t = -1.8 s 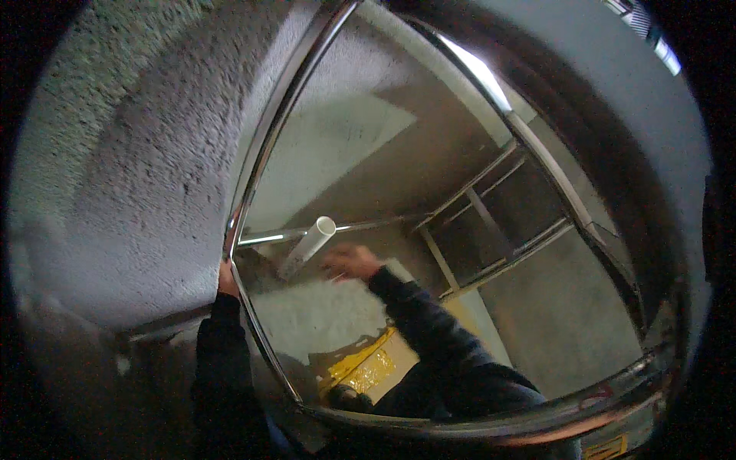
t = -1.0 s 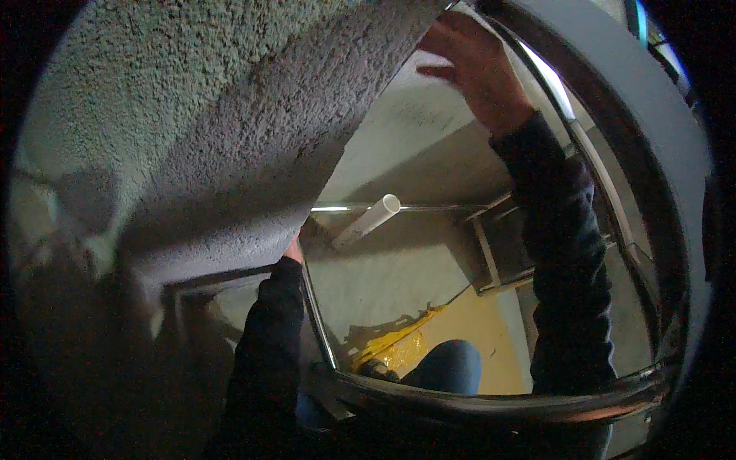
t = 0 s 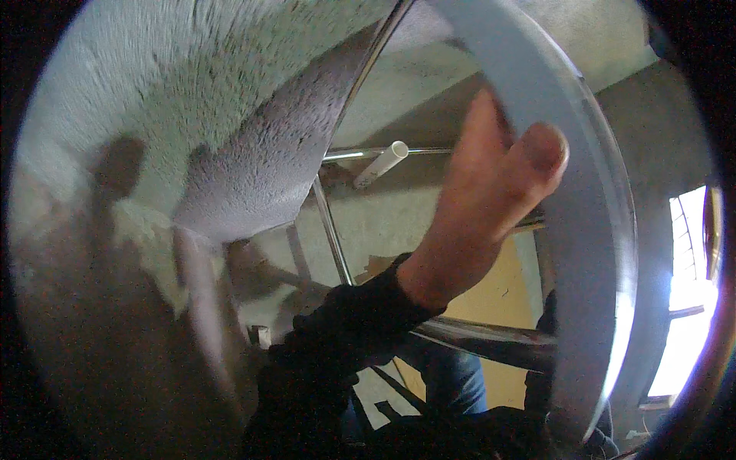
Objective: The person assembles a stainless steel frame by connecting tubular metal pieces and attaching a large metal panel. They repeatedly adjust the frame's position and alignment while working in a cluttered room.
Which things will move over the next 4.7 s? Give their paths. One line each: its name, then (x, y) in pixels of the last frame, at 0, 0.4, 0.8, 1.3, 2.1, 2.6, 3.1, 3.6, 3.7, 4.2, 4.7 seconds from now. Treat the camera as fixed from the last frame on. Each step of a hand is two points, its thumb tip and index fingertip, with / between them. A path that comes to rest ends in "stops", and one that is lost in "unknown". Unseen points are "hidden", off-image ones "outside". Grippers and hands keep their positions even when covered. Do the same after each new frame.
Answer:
stainless steel sink stand with cut-out top: (575, 219) (485, 212) (505, 197) (494, 158) (497, 184) (489, 188) (498, 205) (488, 213) (485, 217) (481, 211) (467, 214)
left hand: (514, 134)/(540, 108) (540, 191)/(518, 141) (486, 137)/(505, 147) (414, 175)/(440, 178) (338, 457)/(322, 448) (343, 459)/(325, 439) (315, 456)/(345, 459) (302, 449)/(312, 434) (299, 452)/(306, 439) (304, 459)/(318, 452) outside
right hand: (608, 246)/(595, 235) (572, 311)/(564, 317) (607, 342)/(600, 347) (619, 132)/(611, 136) (547, 77)/(545, 87) (544, 91)/(536, 83) (560, 105)/(555, 90) (559, 107)/(551, 97) (557, 105)/(548, 97) (550, 104)/(543, 92) (551, 82)/(548, 97)

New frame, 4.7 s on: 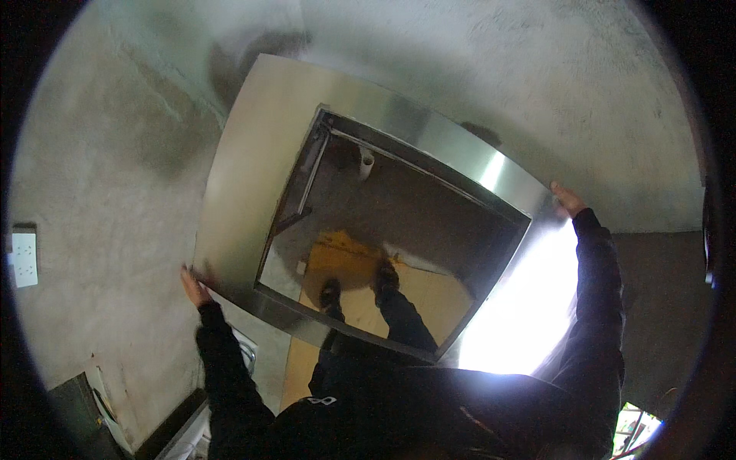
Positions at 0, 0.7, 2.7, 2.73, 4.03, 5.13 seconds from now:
stainless steel sink stand with cut-out top: (391, 236) (389, 236) (446, 262) (444, 265) (430, 245) (427, 261)
left hand: (189, 278)/(194, 273) (317, 331)/(335, 311) (334, 382)/(356, 359) (332, 384)/(355, 362) (354, 348)/(380, 334) (381, 352)/(400, 342)
right hand: (554, 185)/(550, 200) (546, 196)/(545, 200) (604, 228)/(601, 229) (602, 227)/(598, 229) (576, 225)/(572, 230) (582, 246)/(578, 239)

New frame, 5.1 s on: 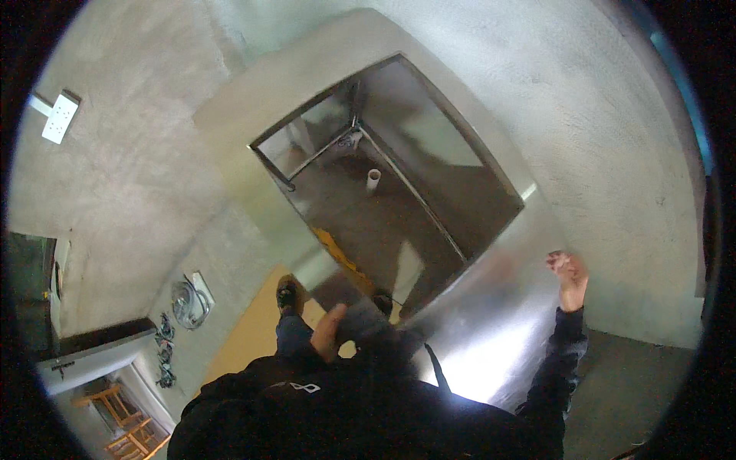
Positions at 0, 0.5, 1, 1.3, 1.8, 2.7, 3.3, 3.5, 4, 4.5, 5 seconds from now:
stainless steel sink stand with cut-out top: (408, 253) (384, 210) (384, 210) (384, 210) (383, 184) (338, 143) (350, 136) stops
left hand: (339, 305)/(361, 307) (277, 255)/(291, 252) (255, 184)/(254, 175) (275, 189)/(268, 170) (298, 192)/(298, 179) (298, 190)/(295, 186) (290, 192)/(286, 185) stops
right hand: (559, 267)/(556, 262) (295, 341)/(291, 333) (335, 229)/(330, 230) (345, 179)/(342, 184) (377, 145)/(384, 143) (363, 140)/(370, 138) (365, 136)/(372, 134) (365, 135)/(372, 132) (362, 137)/(367, 135) stops

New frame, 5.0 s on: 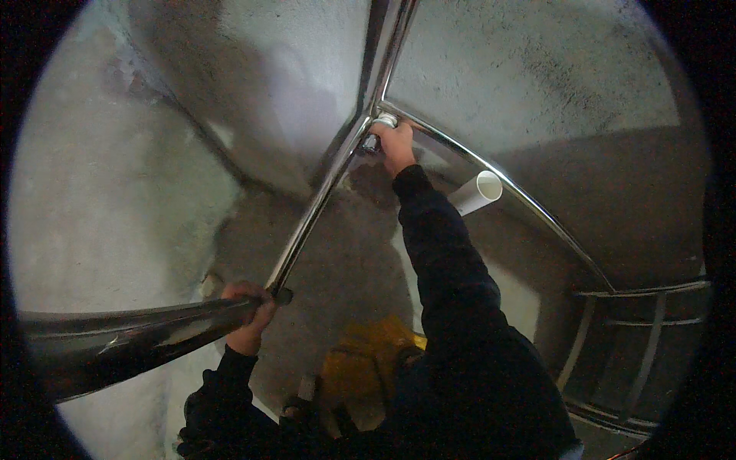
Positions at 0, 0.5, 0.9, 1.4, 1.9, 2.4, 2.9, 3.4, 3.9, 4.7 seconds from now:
stainless steel sink stand with cut-out top: (385, 106) (384, 98) (393, 95) (390, 91) (397, 87) (394, 89) (398, 90) (399, 95) (390, 107) (392, 96)
left hand: (272, 305)/(256, 297) (262, 327)/(243, 312) (267, 323)/(250, 308) (270, 332)/(252, 316) (264, 336)/(245, 321) (268, 338)/(248, 324) (266, 337)/(249, 323) (270, 338)/(253, 321) (266, 327)/(251, 314) (265, 336)/(248, 320)
right hand: (375, 127)/(381, 123) (390, 115)/(412, 114) (397, 94)/(398, 110) (398, 115)/(397, 121) (402, 126)/(391, 109) (384, 106)/(385, 108) (383, 103)/(384, 102) (381, 105)/(382, 104) (417, 151)/(421, 138) (470, 155)/(474, 152)

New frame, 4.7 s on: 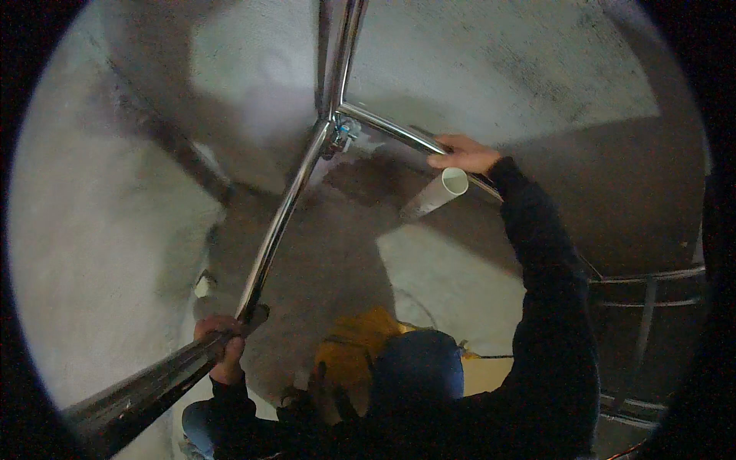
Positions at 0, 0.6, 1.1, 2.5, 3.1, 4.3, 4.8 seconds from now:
stainless steel sink stand with cut-out top: (347, 110) (344, 112) (346, 109) (330, 132) stops
left hand: (241, 340)/(227, 326) (233, 337)/(220, 325) (235, 335)/(221, 325) (218, 341)/(206, 335) (216, 336)/(203, 330) (213, 320)/(202, 314) (219, 324)/(209, 315)
right hand: (429, 161)/(436, 156) (456, 169)/(458, 164) (452, 172)/(456, 169) (425, 183)/(447, 184) (418, 184)/(442, 183) (411, 177)/(436, 178) (413, 178)/(438, 180)

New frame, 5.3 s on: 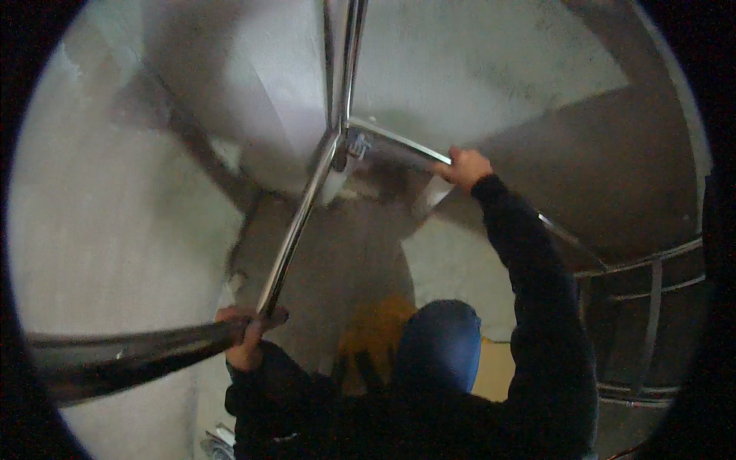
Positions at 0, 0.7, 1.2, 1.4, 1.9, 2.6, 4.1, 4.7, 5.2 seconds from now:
stainless steel sink stand with cut-out top: (353, 124) (352, 125) (343, 133) (351, 130) (336, 146) (345, 141) (341, 159) (346, 146) (354, 134)
left hand: (256, 323)/(243, 317) (258, 336)/(244, 323) (253, 346)/(236, 336) (252, 344)/(236, 334) (263, 348)/(256, 348) (325, 177)/(317, 196) (321, 206)/(304, 212) (324, 195)/(311, 203) (332, 178)/(319, 190)
right hand: (436, 168)/(457, 165) (444, 182)/(455, 166) (356, 152)/(342, 142) (357, 153)/(346, 141) (346, 153)/(335, 143) (350, 159)/(341, 151) (354, 186)/(346, 173) (360, 175)/(353, 163) (360, 158)/(349, 148)

